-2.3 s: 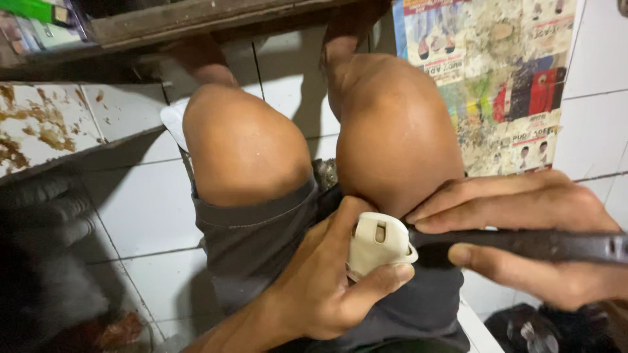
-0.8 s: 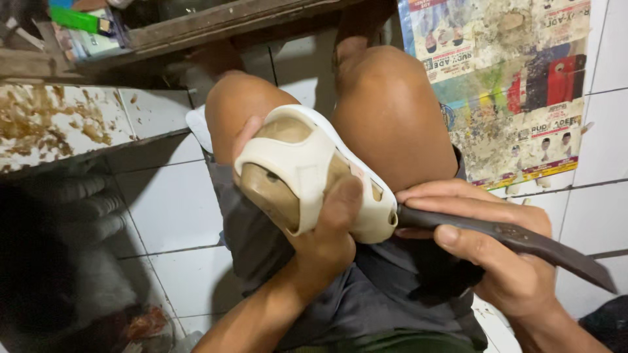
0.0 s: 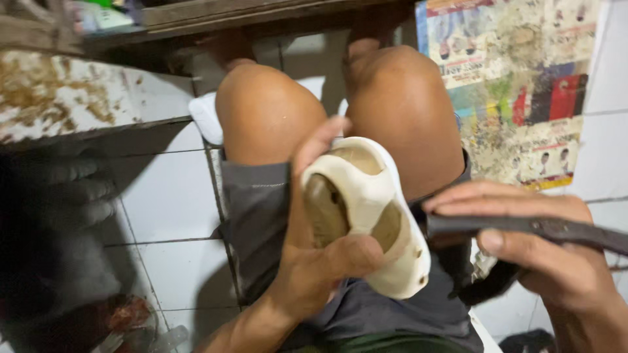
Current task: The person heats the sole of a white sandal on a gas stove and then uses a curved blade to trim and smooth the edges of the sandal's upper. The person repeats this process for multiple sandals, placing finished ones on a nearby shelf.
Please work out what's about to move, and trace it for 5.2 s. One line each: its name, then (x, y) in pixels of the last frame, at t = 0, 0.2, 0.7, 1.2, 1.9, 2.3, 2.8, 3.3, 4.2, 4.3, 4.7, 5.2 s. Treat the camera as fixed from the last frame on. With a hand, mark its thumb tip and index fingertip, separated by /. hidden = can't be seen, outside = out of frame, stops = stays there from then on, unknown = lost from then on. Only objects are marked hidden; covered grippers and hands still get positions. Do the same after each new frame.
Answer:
small white sandal on a shoe last: (365, 216) (364, 222) (361, 209) (365, 211) (365, 219) (364, 219) (364, 224) (366, 220) (366, 215) (382, 238) (436, 265) (445, 248)
dark cobbler's hammer with curved head: (542, 229) (543, 254) (504, 223) (485, 194) (513, 227) (498, 186) (517, 209) (506, 232) (517, 206) (541, 192) (488, 140) (564, 198)
left hand: (370, 248)/(336, 136) (365, 212)/(347, 148) (366, 217)/(366, 149) (383, 211)/(380, 154) (372, 217)/(372, 161) (379, 239)/(384, 175) (367, 223)/(377, 166) (367, 222)/(374, 167) (377, 228)/(378, 152) (397, 292)/(370, 160) outside/(435, 200) (513, 335)/(431, 172)
right hand: (491, 241)/(453, 215) (479, 253)/(445, 230) (446, 234)/(426, 211) (438, 227)/(411, 202) (455, 237)/(432, 209) (450, 228)/(420, 203) (455, 231)/(425, 211) (452, 252)/(424, 223) (460, 214)/(430, 199) (492, 185)/(467, 180) (472, 135)/(485, 115) (449, 303)/(491, 244)

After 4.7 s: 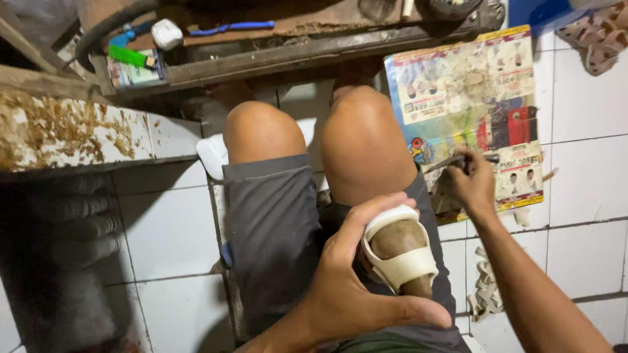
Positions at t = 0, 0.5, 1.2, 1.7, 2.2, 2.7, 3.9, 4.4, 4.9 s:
small white sandal on a shoe last: (399, 253) (411, 244) (420, 307) (405, 291) (458, 256) (446, 181) (424, 205) (400, 236) (502, 147)
left hand: (444, 325)/(399, 204) (462, 304)/(393, 181) outside/(438, 265) (439, 345)/(396, 221) (458, 275)/(334, 123) (455, 208)/(459, 146) (430, 241)/(402, 157) (412, 266)/(371, 215) (376, 219)/(353, 162)
right hand: (447, 164)/(456, 146) (424, 300)/(448, 239) outside/(409, 243) (401, 342)/(414, 249) (411, 302)/(467, 311) (469, 192)/(478, 101) (409, 242)/(459, 207) (404, 254)/(443, 231) (500, 169)/(515, 162)

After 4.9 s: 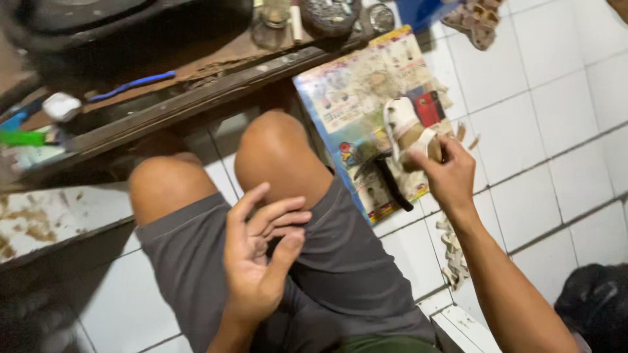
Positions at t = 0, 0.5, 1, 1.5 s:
small white sandal on a shoe last: (410, 133) (430, 138) (435, 119) (437, 90)
left hand: (298, 235)/(266, 187) (272, 224)/(271, 201) (265, 219)/(271, 202) (267, 212)/(273, 198)
right hand: (413, 154)/(425, 144) (439, 148)/(466, 132) (449, 134)/(426, 131) (447, 118)/(418, 102)

